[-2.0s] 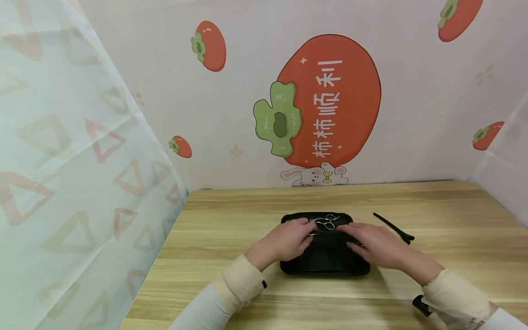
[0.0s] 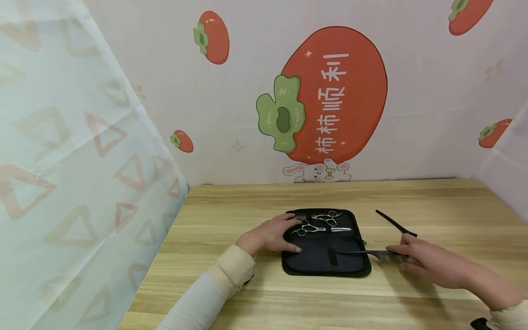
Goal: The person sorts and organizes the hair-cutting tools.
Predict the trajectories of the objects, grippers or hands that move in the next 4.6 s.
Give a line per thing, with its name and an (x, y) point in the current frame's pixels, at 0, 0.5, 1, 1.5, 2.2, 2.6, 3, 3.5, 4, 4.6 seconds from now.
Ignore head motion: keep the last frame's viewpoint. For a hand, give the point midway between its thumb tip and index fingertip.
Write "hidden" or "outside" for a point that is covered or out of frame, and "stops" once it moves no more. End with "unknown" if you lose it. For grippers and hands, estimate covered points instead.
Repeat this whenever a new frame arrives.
black tail comb: (379, 254) (374, 262) (358, 256) (349, 255) (351, 256) (350, 257) (344, 255) (340, 255) (334, 254) (329, 254)
right hand: (389, 260) (383, 267) (368, 262) (358, 258) (380, 260) (380, 265) (374, 264) (368, 262) (361, 260) (363, 258)

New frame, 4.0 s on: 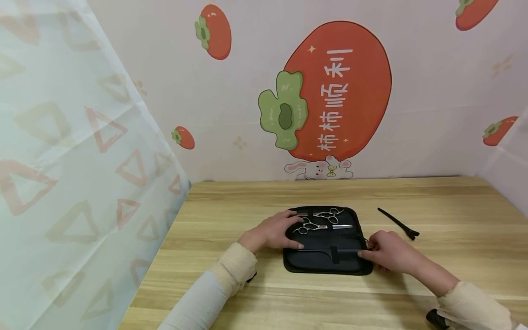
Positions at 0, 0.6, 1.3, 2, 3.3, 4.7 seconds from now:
long black hair clip: (399, 224) (399, 224) (399, 224) (399, 224) (395, 220) (383, 219)
right hand: (363, 258) (365, 257) (360, 254) (365, 252) (400, 225) (377, 217)

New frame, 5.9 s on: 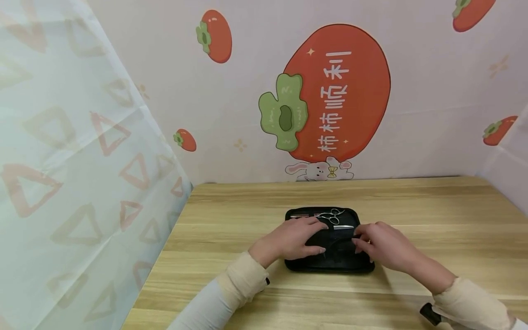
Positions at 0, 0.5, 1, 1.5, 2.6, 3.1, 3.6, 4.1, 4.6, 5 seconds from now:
long black hair clip: (342, 237) (331, 239) (334, 241) (335, 241) (322, 249) stops
left hand: (323, 239) (325, 245) (325, 246) (325, 247) (294, 248) (300, 250) stops
right hand: (349, 243) (335, 244) (340, 248) (340, 249) (350, 247) stops

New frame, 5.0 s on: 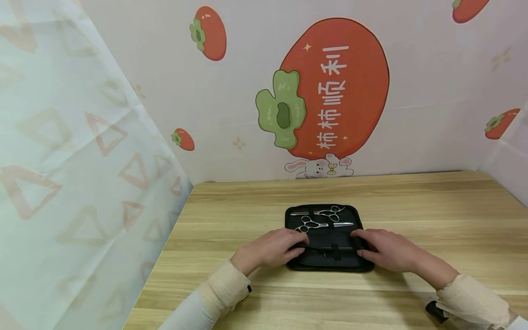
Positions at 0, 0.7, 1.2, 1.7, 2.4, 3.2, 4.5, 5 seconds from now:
left hand: (303, 251) (304, 248) (302, 252) (302, 253) (301, 253) (302, 252) (305, 252) (287, 218)
right hand: (351, 247) (350, 247) (351, 246) (350, 239) (347, 243) (347, 242) (348, 240) (355, 220)

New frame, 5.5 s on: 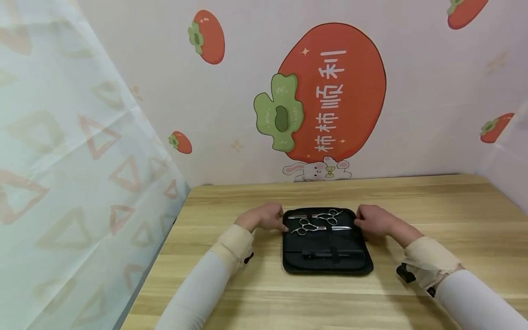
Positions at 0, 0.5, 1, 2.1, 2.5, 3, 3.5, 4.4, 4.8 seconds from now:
black zippered tool case: (325, 241) (325, 241) (324, 239) (327, 253) stops
left hand: (281, 225) (280, 219) (281, 217) (284, 246) (284, 256) (289, 260) (308, 257) stops
right hand: (354, 222) (351, 215) (356, 217) (369, 258) (369, 275) (370, 248) (362, 243) (371, 249) (381, 259)

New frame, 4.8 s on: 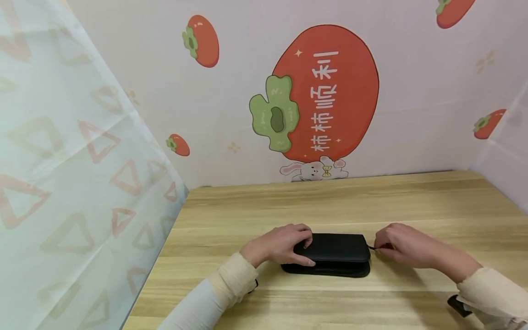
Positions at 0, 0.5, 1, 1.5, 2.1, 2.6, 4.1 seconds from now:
black zippered tool case: (326, 254) (324, 250) (322, 249) (324, 248) (327, 242) (324, 246) (318, 250)
left hand: (306, 259) (305, 257) (305, 257) (312, 260) (325, 272) (324, 274) (272, 264)
right hand: (377, 256) (369, 273) (338, 277) (330, 276) (330, 274) (328, 249) (323, 251)

